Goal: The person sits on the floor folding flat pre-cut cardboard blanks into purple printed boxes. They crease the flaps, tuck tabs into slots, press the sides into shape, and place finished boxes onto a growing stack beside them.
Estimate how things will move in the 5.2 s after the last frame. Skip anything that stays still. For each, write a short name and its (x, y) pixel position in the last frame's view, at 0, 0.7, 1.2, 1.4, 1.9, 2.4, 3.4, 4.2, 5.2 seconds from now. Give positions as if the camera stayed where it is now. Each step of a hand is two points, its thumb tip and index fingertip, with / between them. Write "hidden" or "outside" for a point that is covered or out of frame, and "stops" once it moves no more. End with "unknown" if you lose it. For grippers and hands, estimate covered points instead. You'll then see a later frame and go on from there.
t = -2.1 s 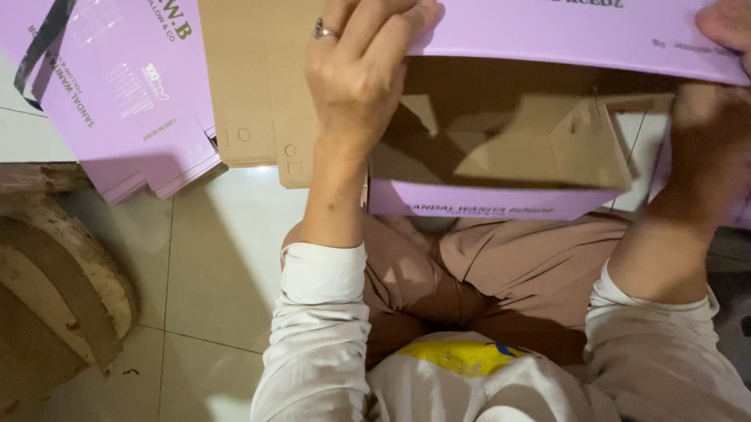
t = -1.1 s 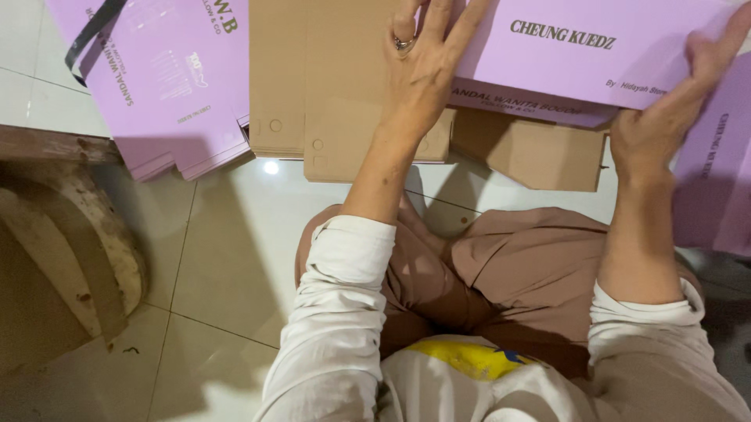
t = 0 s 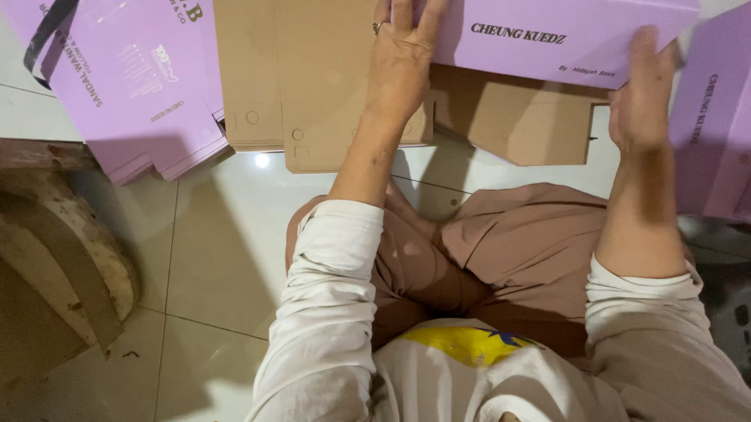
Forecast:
purple printed shoe box: (540, 35) (553, 39) (554, 37) (549, 36) (548, 40) (509, 41) (443, 15) (457, 45) (503, 80)
left hand: (403, 54)/outside (418, 54)/outside (412, 48)/outside (423, 52)/outside (432, 78)/outside (445, 50)/outside (401, 45)/outside unknown
right hand: (655, 36)/(647, 9) (710, 27)/(660, 23) (714, 22)/(664, 20) (718, 19)/(666, 22) (720, 28)/(649, 8) (662, 38)/(634, 33) (545, 76)/(618, 9) (582, 93)/(609, 36) (610, 56)/(640, 34)

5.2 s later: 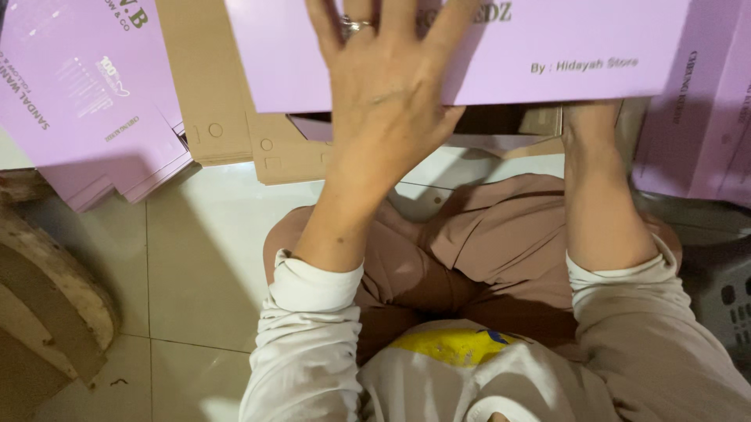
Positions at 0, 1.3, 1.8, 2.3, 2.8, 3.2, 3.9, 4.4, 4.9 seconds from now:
purple printed shoe box: (464, 64) (480, 57) (559, 2) (560, 5) (497, 42) (467, 40) (458, 36) (451, 31) (473, 15)
left hand: (448, 78)/outside (463, 56)/outside (439, 12)/outside (451, 4)/outside outside outside/(366, 11) (367, 11)/(354, 15) (362, 7)/(331, 8) (429, 30)/(389, 26)
right hand: (571, 32)/(600, 7) (486, 114)/outside (582, 58)/outside (566, 78)/outside (521, 103)/(583, 15) (486, 127)/(491, 80) (478, 126)/(480, 85) (460, 122)/(466, 81) (493, 103)/(514, 74)

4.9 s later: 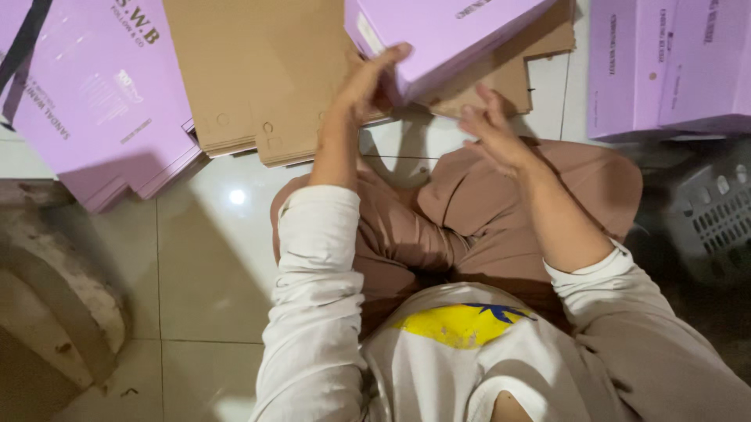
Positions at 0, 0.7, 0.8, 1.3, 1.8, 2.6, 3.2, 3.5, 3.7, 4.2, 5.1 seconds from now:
flat brown and purple cardboard blank: (311, 41) (311, 41) (311, 41) (311, 41) (311, 41) (311, 41) (311, 41) (311, 41) (311, 41) (311, 41) (370, 84)
stack of folded purple boxes: (675, 64) (675, 64) (675, 64) (675, 64) (681, 104) (634, 82) stops
gray plastic basket: (713, 217) (713, 217) (713, 217) (713, 217) (713, 217) (743, 225) (696, 165) hidden hidden hidden hidden
left hand: (403, 47)/(368, 52) (481, 243)/(512, 164) (450, 379)/(551, 294) outside (425, 239)/(448, 202) (361, 236)/(380, 215) (387, 205)/(394, 179) outside/(518, 402) outside (425, 113)/(415, 99) (401, 118)/(408, 103)
right hand: (468, 104)/(484, 81) (668, 126)/outside (643, 154)/(708, 126) (652, 158)/(677, 148) (607, 119)/(589, 133) (611, 182)/(650, 158) (647, 203)/(716, 148) (594, 149)/(634, 78) (483, 135)/(488, 78) (468, 145)/(449, 82) (484, 141)/(483, 105)

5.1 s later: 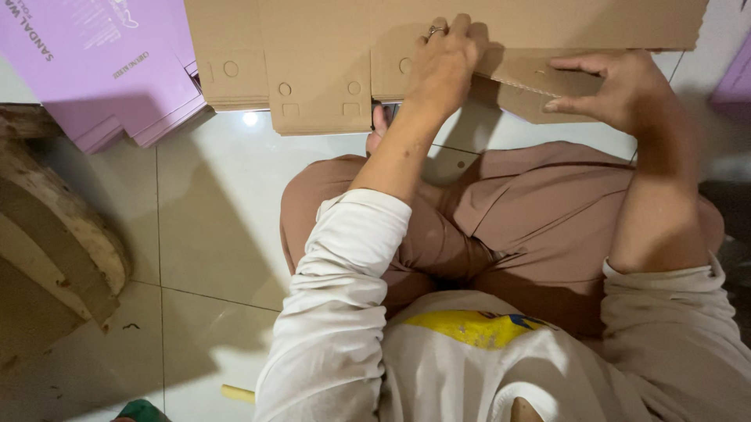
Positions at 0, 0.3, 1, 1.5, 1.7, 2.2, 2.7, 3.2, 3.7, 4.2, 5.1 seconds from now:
flat brown and purple cardboard blank: (428, 14) (424, 14) (424, 16) (425, 15) (425, 14) (417, 14) outside outside outside outside outside
left hand: (456, 65)/(469, 48) (452, 59)/(460, 54) (469, 64)/(468, 43) (466, 58)/(474, 51) (470, 54)/(474, 47) (435, 84)/(461, 3) (427, 84)/(439, 15) (414, 29)/outside outside outside outside
right hand: (548, 111)/(558, 66) (561, 125)/(560, 63) (600, 90)/(613, 66) (631, 48)/(640, 38) (600, 53)/(644, 3) (563, 46)/outside (543, 28)/outside (533, 40)/outside (546, 29)/outside (572, 4)/outside (716, 10)/outside

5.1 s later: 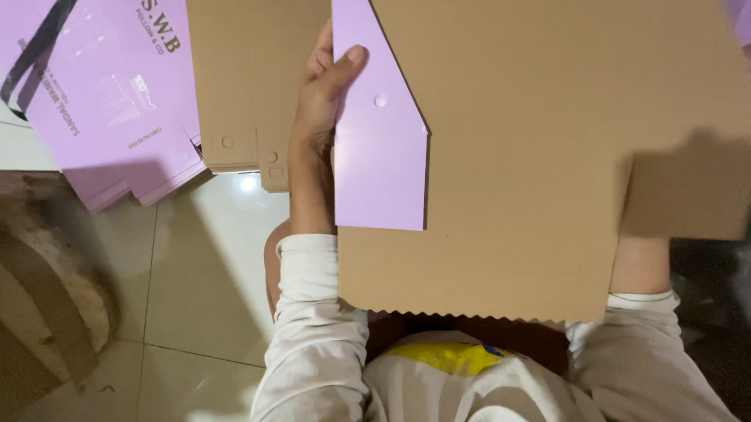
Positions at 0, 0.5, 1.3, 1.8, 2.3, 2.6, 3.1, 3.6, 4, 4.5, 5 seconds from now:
flat brown and purple cardboard blank: (516, 88) (514, 88) (554, 114) (556, 103) (477, 78) (367, 85) (427, 33) (443, 34) (397, 20) (400, 25) (496, 23)
left hand: (360, 47)/(355, 5) (384, 71)/(381, 27) (422, 100)/(416, 40) (397, 83)/(411, 54) (409, 127)/(416, 109) (426, 126)/(429, 114) (375, 76)/(374, 68) (365, 69)/(360, 61) (320, 58)/(318, 53) (320, 57)/(319, 53) (425, 51)/(376, 6)
right hand: (609, 100)/(640, 51) (596, 91)/(619, 58) (648, 69)/(644, 36) (710, 54)/(681, 30) (702, 48)/(632, 23) (566, 57)/(561, 32) (549, 81)/(552, 69) (619, 67)/(645, 37) (644, 62)/(696, 22) (637, 68)/(641, 61) (551, 92)/(554, 93)

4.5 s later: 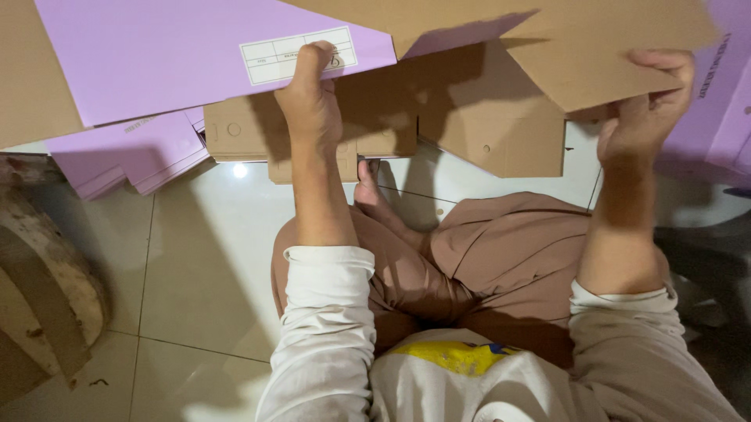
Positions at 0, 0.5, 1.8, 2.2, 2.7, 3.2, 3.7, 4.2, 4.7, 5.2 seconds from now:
flat brown and purple cardboard blank: (405, 18) (501, 21) (501, 46) (495, 64) (483, 82) (471, 80) (469, 79) (465, 75) (476, 65) (467, 77)
left hand: (322, 47)/(321, 43) (430, 46)/outside (427, 64)/(418, 51) (418, 55)/(405, 40) (397, 86)/(376, 68) (395, 94)/(368, 84) (396, 94)/(369, 80) (400, 92)/(373, 75) (463, 88)/(474, 39) (438, 164)/(461, 123)
right hand: (635, 72)/(640, 65) (550, 93)/(553, 94) (490, 104)/(477, 92) (607, 75)/(619, 53) (579, 90)/(589, 79) (598, 86)/(611, 74) (516, 113)/(525, 97) (500, 117)/(507, 99) (647, 90)/(675, 45) (489, 189)/(480, 108)

